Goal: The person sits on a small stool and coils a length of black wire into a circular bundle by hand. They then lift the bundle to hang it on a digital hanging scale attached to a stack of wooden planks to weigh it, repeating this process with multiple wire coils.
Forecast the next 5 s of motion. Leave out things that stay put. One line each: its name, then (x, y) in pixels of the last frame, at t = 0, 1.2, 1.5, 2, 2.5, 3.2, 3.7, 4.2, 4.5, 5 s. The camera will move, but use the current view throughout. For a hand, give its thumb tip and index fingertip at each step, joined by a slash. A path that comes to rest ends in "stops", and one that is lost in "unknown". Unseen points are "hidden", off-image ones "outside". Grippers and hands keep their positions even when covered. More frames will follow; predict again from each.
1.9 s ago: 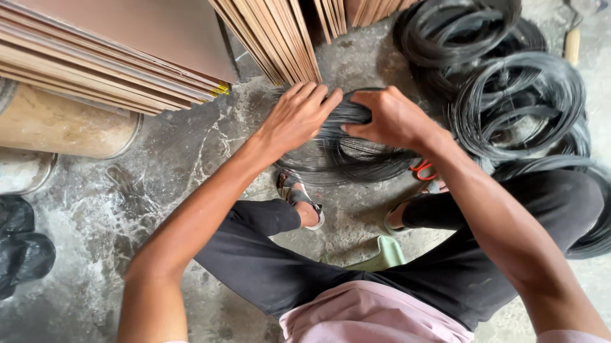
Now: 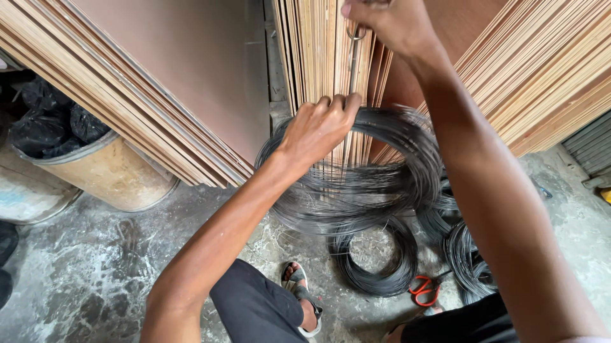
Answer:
loose black wire bundle: (349, 171) (336, 132) (342, 126) (338, 125) (340, 118) (339, 129) (348, 127) (346, 116) stops
left hand: (334, 103)/(350, 94) (319, 44)/(330, 39) (340, 58)/(341, 48) (337, 48)/(343, 45) (339, 40)/(349, 2) (342, 57)/(349, 20) (340, 64)/(345, 32) (337, 72)/(342, 11) (338, 72)/(334, 10) (346, 75)/(354, 8)
right hand: (341, 17)/(347, 14) (361, 56)/(361, 48) (367, 58)/(360, 47) (363, 44)/(363, 39) (365, 26)/(373, 48) (358, 37)/(361, 43) (364, 52)/(367, 44) (374, 57)/(387, 20) (376, 59)/(394, 18) (380, 58)/(392, 27)

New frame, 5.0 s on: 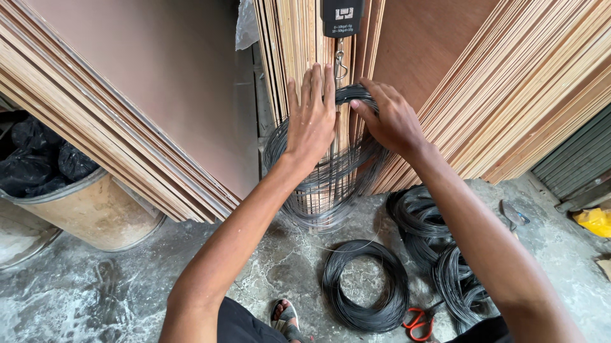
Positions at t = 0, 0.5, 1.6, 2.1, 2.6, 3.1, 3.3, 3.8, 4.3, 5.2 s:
loose black wire bundle: (327, 155) (328, 157) (329, 165) (323, 166) (322, 161) (331, 225) (337, 245) (345, 263) (348, 276) (341, 276)
left hand: (325, 118)/(329, 65) (321, 119)/(325, 71) (316, 107)/(328, 97) (308, 97)/(318, 95) (311, 92)/(320, 85) (327, 168)/(329, 165) (322, 209)/(326, 197) (338, 233)/(340, 229) (337, 256)/(340, 259) (336, 268)/(340, 268)
right hand: (354, 105)/(362, 80) (354, 101)/(361, 83) (340, 20)/(344, 10) (338, 14)/(342, 14) (328, 50)/(344, 33) (362, 204)/(356, 177) (346, 230)/(344, 213) (380, 236)/(396, 222) (377, 262)/(373, 262) (358, 282)/(368, 276)

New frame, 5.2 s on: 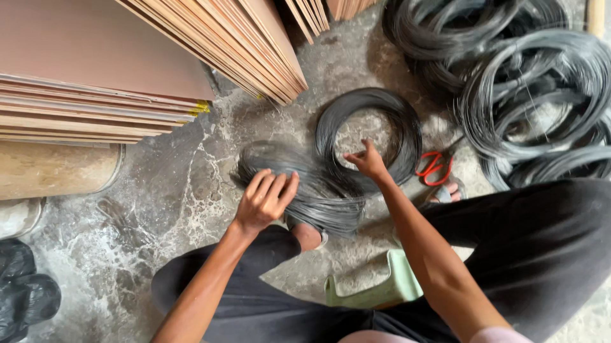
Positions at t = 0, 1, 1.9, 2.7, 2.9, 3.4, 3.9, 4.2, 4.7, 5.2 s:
left hand: (290, 180)/(295, 178) (281, 180)/(284, 178) (290, 182)/(298, 175) (292, 191)/(295, 188) (289, 186)/(296, 181) (293, 186)/(290, 183) (295, 191)/(293, 190) (291, 184)/(292, 183) (290, 185)/(292, 183) (296, 193)/(301, 191)
right hand: (348, 154)/(362, 140) (359, 157)/(369, 151) (319, 200)/(309, 196) (345, 140)/(343, 134) (344, 148)/(339, 145) (340, 189)/(341, 184) (338, 143)/(341, 135) (360, 148)/(351, 140) (318, 197)/(307, 192) (334, 153)/(340, 133)

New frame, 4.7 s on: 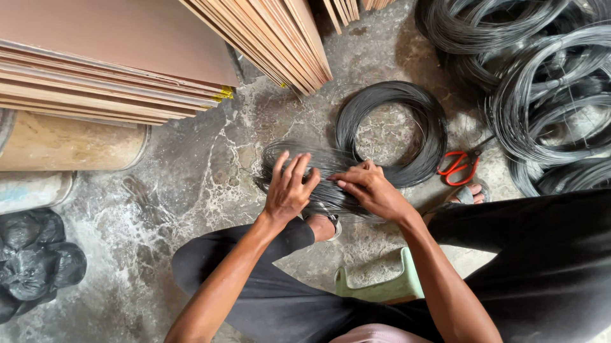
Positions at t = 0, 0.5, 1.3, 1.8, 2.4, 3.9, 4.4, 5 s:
loose black wire bundle: (317, 179) (327, 183) (332, 184) (330, 177) (328, 183) (330, 182) (326, 181) (333, 185)
left hand: (313, 171)/(315, 169) (318, 179)/(323, 177) (321, 180)/(315, 180) (325, 175)/(332, 170) (326, 174)/(330, 174) (319, 182)/(323, 179) (317, 179)/(327, 173) (324, 179)/(329, 176)
right hand: (340, 185)/(329, 179) (357, 142)/(364, 122) (368, 157)/(392, 120) (355, 160)/(351, 157) (343, 190)/(332, 189) (388, 127)/(434, 90) (351, 158)/(341, 155) (374, 143)/(388, 128)

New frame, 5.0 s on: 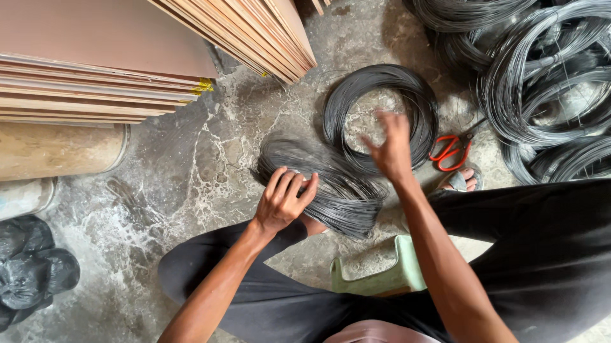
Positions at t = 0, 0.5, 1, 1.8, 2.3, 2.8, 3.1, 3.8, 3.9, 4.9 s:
loose black wire bundle: (318, 187) (311, 181) (312, 185) (312, 182) (300, 189) (309, 200) (308, 205) (295, 217) (293, 216) (314, 178)
left hand: (309, 180)/(314, 177) (304, 180)/(310, 179) (305, 184)/(314, 179) (304, 188)/(307, 187) (297, 195)/(304, 191) (302, 202)/(306, 198) (305, 203)/(303, 198) (284, 222)/(290, 220) (282, 221)/(288, 222) (309, 178)/(303, 179)
right hand: (361, 137)/(375, 120) (353, 126)/(348, 122) (324, 186)/(312, 185) (374, 126)/(381, 78) (356, 104)/(362, 112) (340, 122)/(334, 125) (317, 180)/(315, 179) (389, 130)/(405, 123) (398, 115)/(399, 117) (324, 179)/(316, 182)

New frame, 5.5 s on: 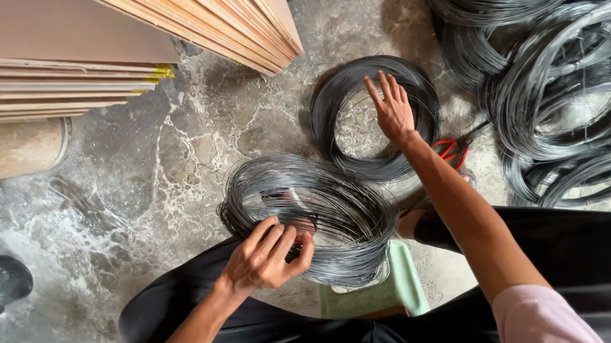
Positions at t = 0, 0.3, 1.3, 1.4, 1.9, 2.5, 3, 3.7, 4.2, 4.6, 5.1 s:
loose black wire bundle: (307, 219) (299, 221) (314, 230) (314, 228) (315, 233) (308, 231) (312, 238) stops
left hand: (302, 235)/(307, 237) (291, 237)/(301, 241) (315, 240)/(316, 234) (312, 237)/(312, 233) (309, 243)/(315, 233) (310, 245)/(310, 238) (304, 243)/(320, 241) (303, 259)/(304, 254) (301, 255)/(304, 253) (304, 256)/(305, 254) (301, 267)/(299, 261)
right hand: (390, 107)/(367, 81) (374, 99)/(375, 98) (347, 174)/(338, 160) (331, 205)/(323, 193) (347, 176)/(348, 147) (338, 193)/(334, 189) (334, 212)/(332, 202) (373, 134)/(375, 136) (399, 122)/(404, 117) (364, 152)/(370, 160) (308, 271)/(308, 266)

